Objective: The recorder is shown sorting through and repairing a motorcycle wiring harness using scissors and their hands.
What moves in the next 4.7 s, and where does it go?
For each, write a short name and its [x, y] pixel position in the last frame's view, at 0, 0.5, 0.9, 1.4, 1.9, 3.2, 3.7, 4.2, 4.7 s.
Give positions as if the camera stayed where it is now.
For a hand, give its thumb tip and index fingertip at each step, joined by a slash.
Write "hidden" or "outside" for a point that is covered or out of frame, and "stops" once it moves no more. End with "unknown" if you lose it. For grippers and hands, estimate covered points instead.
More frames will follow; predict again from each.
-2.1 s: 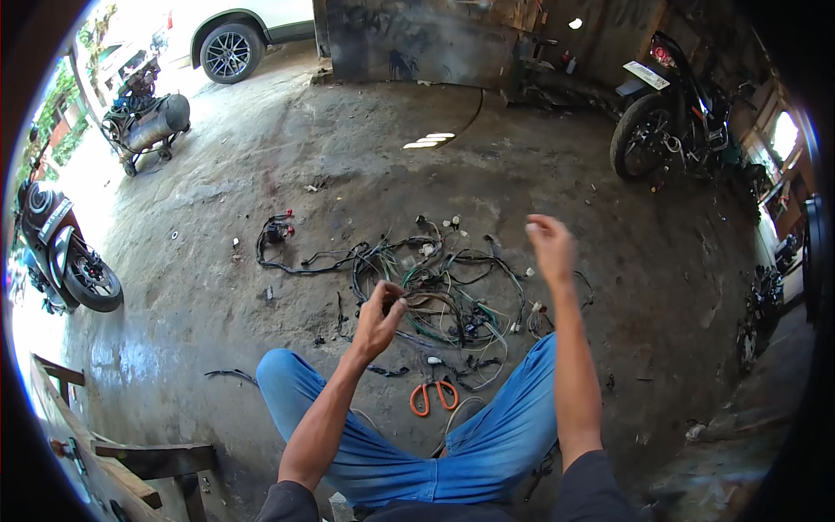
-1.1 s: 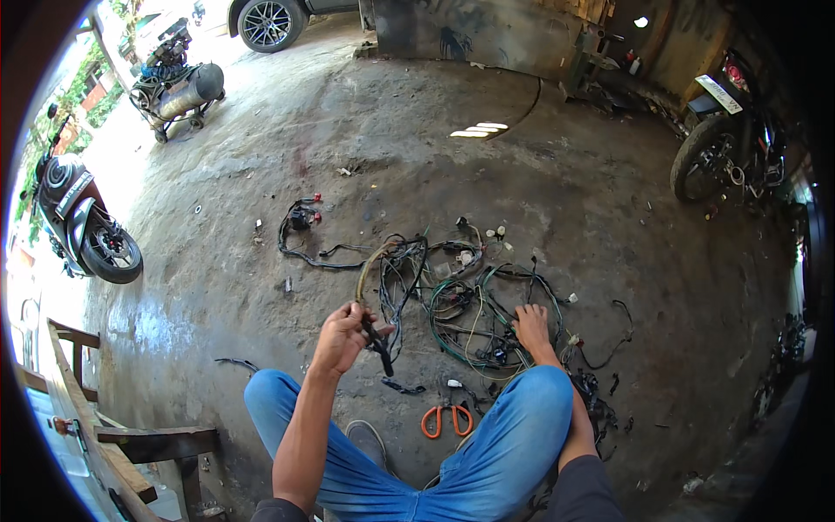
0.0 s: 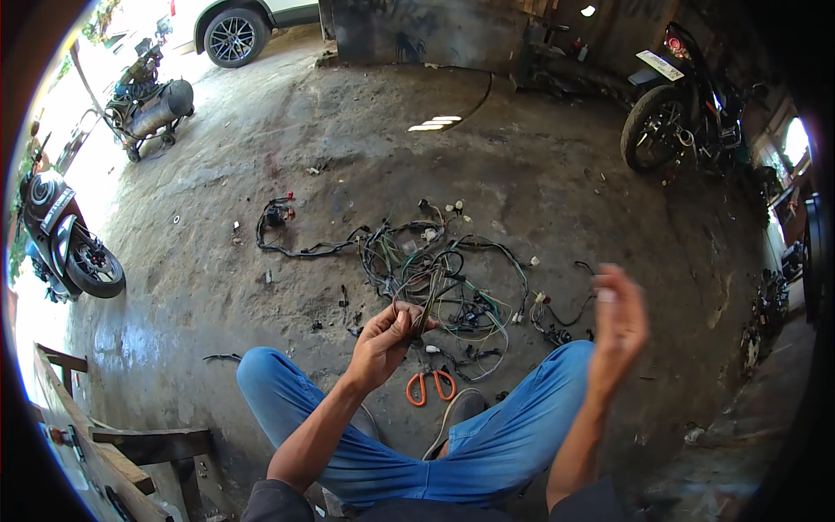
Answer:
left hand: [400, 318]/[415, 316] [426, 341]/[427, 329] [420, 336]/[417, 329] [414, 333]/[411, 329] [398, 319]/[402, 318] [401, 323]/[403, 322] [392, 311]/[401, 301] [426, 336]/[416, 329] [384, 330]/[402, 327]
right hand: [609, 292]/[610, 268] [436, 315]/[434, 303] [429, 325]/[431, 310] [436, 325]/[432, 311] [440, 324]/[434, 311] [447, 309]/[437, 296] [418, 321]/[414, 295] [492, 264]/[489, 247] [444, 310]/[441, 310]

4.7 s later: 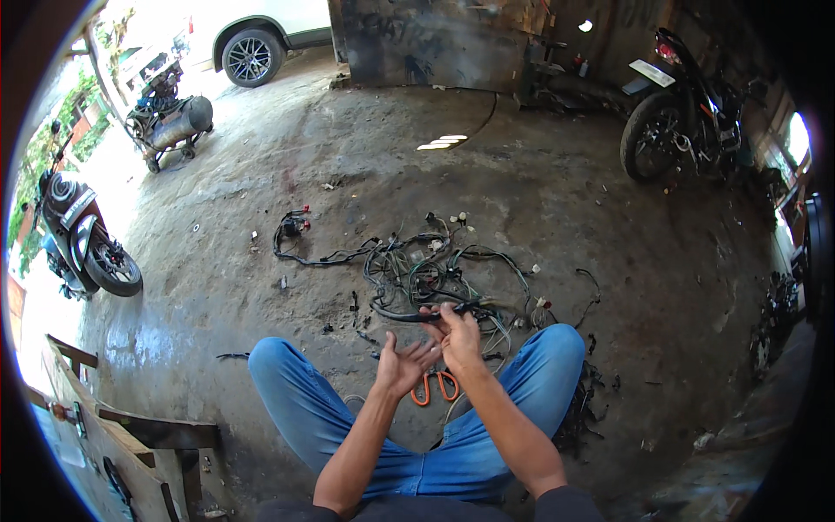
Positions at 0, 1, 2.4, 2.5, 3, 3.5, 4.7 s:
motorcycle wiring harness: [428, 279] [420, 274] [397, 249] [393, 245] [388, 252] [411, 273] [404, 275]
orange-handled scissors: [434, 385] [431, 389] [414, 386] [415, 379] [415, 377] [440, 371] [429, 376]
left hand: [389, 329]/[407, 328] [365, 290]/[366, 300] [279, 156]/[294, 151] [263, 126]/[276, 136] [157, 125]/[177, 137] [344, 267]/[366, 264] [389, 288]/[410, 296]
right hand: [445, 309]/[442, 309] [432, 381]/[439, 377] [414, 381]/[427, 374] [414, 379]/[427, 369] [397, 379]/[423, 371] [431, 342]/[420, 354] [415, 356]/[410, 363]

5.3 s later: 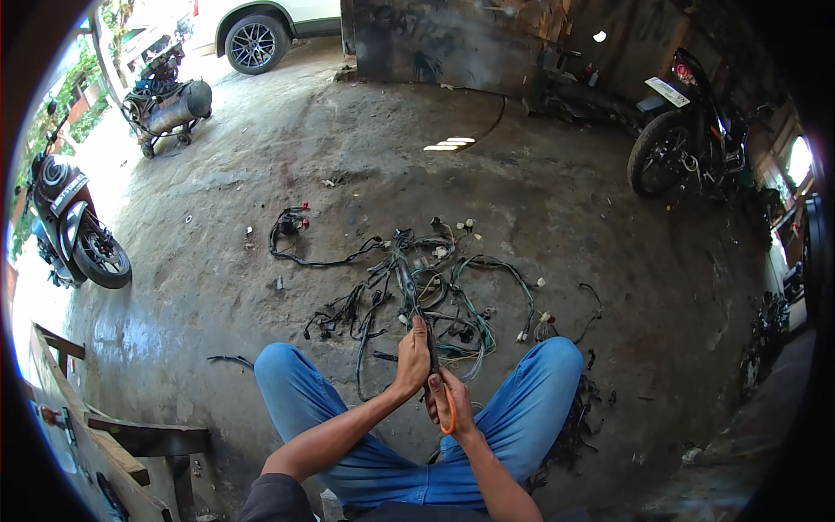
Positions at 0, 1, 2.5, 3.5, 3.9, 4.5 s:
orange-handled scissors: [444, 397] [454, 388] [441, 371] [437, 369] [441, 360] [456, 350]
left hand: [416, 319]/[422, 346] [431, 322]/[429, 341] [402, 294]/[431, 305] [411, 300]/[421, 315] [419, 306]/[427, 318] [430, 313]/[430, 325]
right hand: [432, 377]/[424, 385] [443, 367]/[439, 380] [426, 352]/[431, 358] [425, 353]/[437, 351] [441, 337]/[435, 344] [457, 316]/[443, 332]

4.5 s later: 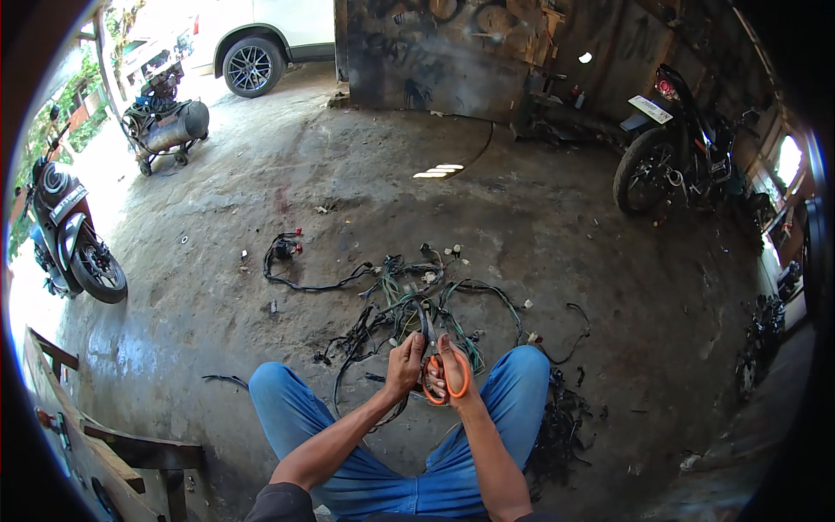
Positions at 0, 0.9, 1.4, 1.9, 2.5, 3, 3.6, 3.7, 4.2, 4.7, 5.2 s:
orange-handled scissors: [444, 371] [433, 392] [434, 393] [434, 391] [444, 396] [433, 393] [438, 393] stops
left hand: [419, 336]/[419, 348] [398, 324]/[405, 320] [400, 330]/[409, 329] [410, 336]/[417, 339] [402, 330]/[411, 335] [398, 329]/[412, 328] [407, 331]/[416, 336] [409, 332]/[418, 337] [414, 338]/[417, 345] [412, 339]/[418, 343] [418, 345]/[422, 345]
right hand: [444, 338]/[431, 354] [418, 385]/[419, 381] [418, 383]/[419, 385] [421, 380]/[421, 382] [429, 381]/[426, 377] [423, 379]/[417, 387] [441, 371]/[423, 384] [444, 369]/[425, 383] [433, 371]/[425, 384] [422, 378]/[425, 386] [427, 370]/[426, 384]

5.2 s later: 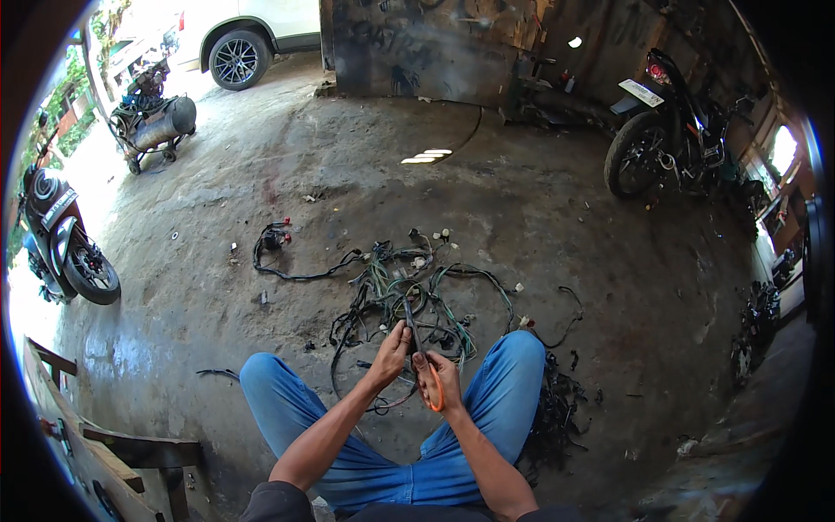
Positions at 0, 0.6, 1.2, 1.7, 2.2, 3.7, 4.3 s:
orange-handled scissors: [431, 376] [435, 371] [432, 375] [429, 379] [436, 377] [529, 443] [534, 441]
left hand: [408, 330]/[412, 330] [416, 339]/[415, 344] [411, 333]/[421, 330] [406, 328]/[413, 323] [412, 332]/[415, 337] [367, 314]/[355, 264] [361, 311]/[344, 269]
right hand: [418, 355]/[417, 370] [435, 340]/[422, 360] [427, 351]/[419, 370] [426, 357]/[415, 373] [436, 351]/[421, 369] [548, 407]/[553, 401] [406, 335]/[407, 330]

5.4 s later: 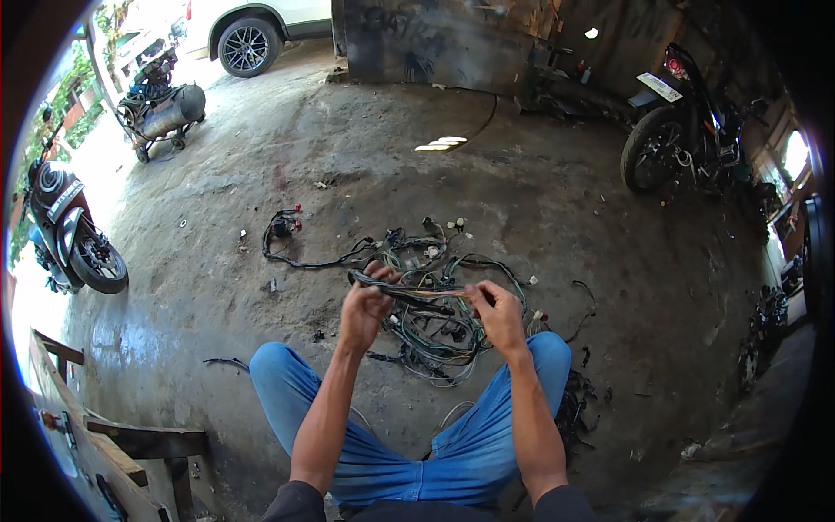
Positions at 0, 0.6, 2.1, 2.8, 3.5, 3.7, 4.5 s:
orange-handled scissors: [545, 440] [545, 440] [545, 440] hidden hidden [577, 416] [433, 395]
left hand: [379, 294]/[382, 267] [395, 297]/[395, 289] [402, 304]/[417, 286] [405, 322]/[417, 290] [409, 328]/[414, 290] [415, 329]/[414, 294] [406, 327]/[414, 298]
right hand: [468, 289]/[470, 296] [427, 309]/[433, 287] [425, 335]/[433, 308] [540, 428]/[546, 422] [542, 429]/[558, 419] [567, 419]/[589, 406] [409, 393]/[441, 370]

